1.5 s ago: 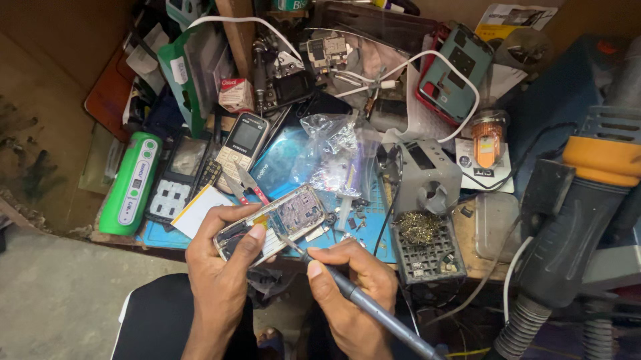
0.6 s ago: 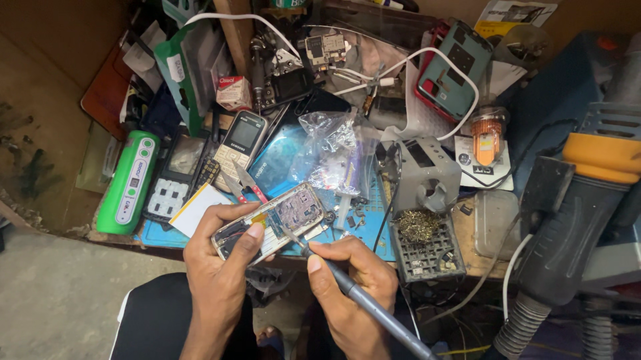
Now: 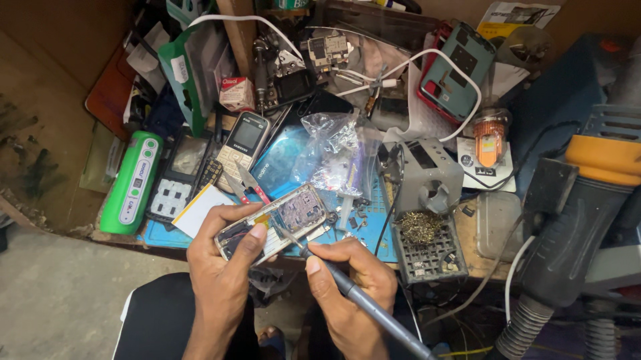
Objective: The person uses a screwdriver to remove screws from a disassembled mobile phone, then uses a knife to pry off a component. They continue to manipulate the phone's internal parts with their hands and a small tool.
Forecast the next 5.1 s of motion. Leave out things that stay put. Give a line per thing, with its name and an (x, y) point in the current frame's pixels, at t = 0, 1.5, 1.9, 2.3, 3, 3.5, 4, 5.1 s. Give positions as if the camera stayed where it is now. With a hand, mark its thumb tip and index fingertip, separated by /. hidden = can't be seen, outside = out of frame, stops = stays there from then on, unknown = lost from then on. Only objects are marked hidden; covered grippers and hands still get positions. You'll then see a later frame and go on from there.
right hand: (311, 262)/(314, 251) (305, 262)/(307, 248) (304, 260)/(307, 244) (304, 258)/(307, 240) (300, 258)/(305, 237) (298, 260)/(303, 238) (300, 259)/(305, 236) (306, 255)/(310, 237)

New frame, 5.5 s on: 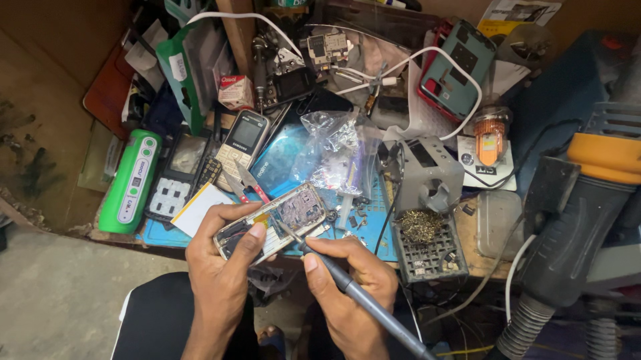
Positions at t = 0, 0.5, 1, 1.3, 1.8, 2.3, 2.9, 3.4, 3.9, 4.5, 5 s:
right hand: (308, 260)/(311, 244) (309, 262)/(312, 246) (310, 264)/(315, 249) (310, 265)/(313, 253) (311, 267)/(314, 256) (311, 267)/(314, 258) (313, 267)/(316, 258) (309, 265)/(312, 255) (307, 262)/(311, 250) stops

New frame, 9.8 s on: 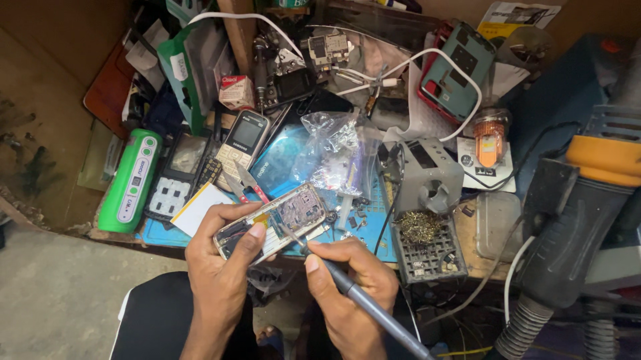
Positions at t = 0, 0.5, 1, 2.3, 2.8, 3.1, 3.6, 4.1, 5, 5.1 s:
gray soldering iron: (359, 296) (357, 295) (358, 298) (455, 307) (461, 319) (451, 309) (462, 315) (456, 323) (437, 336) (417, 334)
right hand: (310, 261)/(313, 246) (312, 260)/(315, 250) (311, 263)/(314, 254) (431, 288)/(450, 261) (440, 289)/(450, 268) (426, 287)/(442, 267) (435, 289)/(449, 270) (425, 295)/(431, 274) (414, 312)/(424, 295) (400, 316)/(410, 299)

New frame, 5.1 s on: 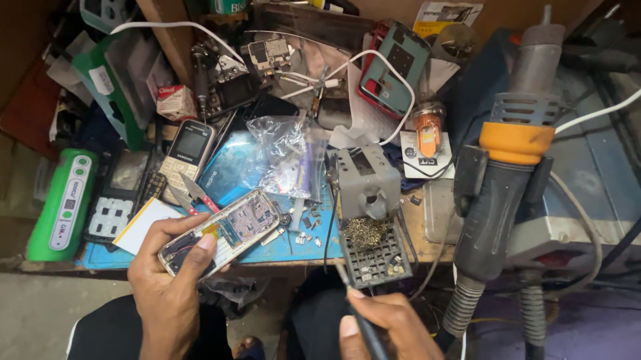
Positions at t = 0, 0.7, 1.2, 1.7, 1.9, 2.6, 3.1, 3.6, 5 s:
gray soldering iron: (365, 325) (366, 315) (308, 294) (293, 292) (286, 292) (287, 289) stops
right hand: (349, 311)/(356, 293) (348, 296)/(363, 276) (258, 259)/(261, 241) (247, 262)/(250, 250) (240, 260)/(244, 248) (242, 257)/(245, 243) (242, 258)/(246, 244) (241, 261)/(244, 247) (243, 262)/(246, 252)

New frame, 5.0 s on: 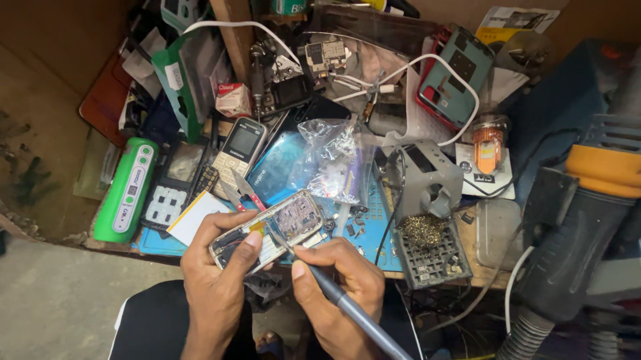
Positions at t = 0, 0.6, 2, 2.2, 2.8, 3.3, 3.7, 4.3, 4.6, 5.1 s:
right hand: (296, 265)/(300, 255) (297, 266)/(299, 254) (299, 268)/(303, 260) (300, 268)/(304, 261) (302, 268)/(306, 260) (301, 269)/(305, 261) (304, 267)/(306, 261) stops

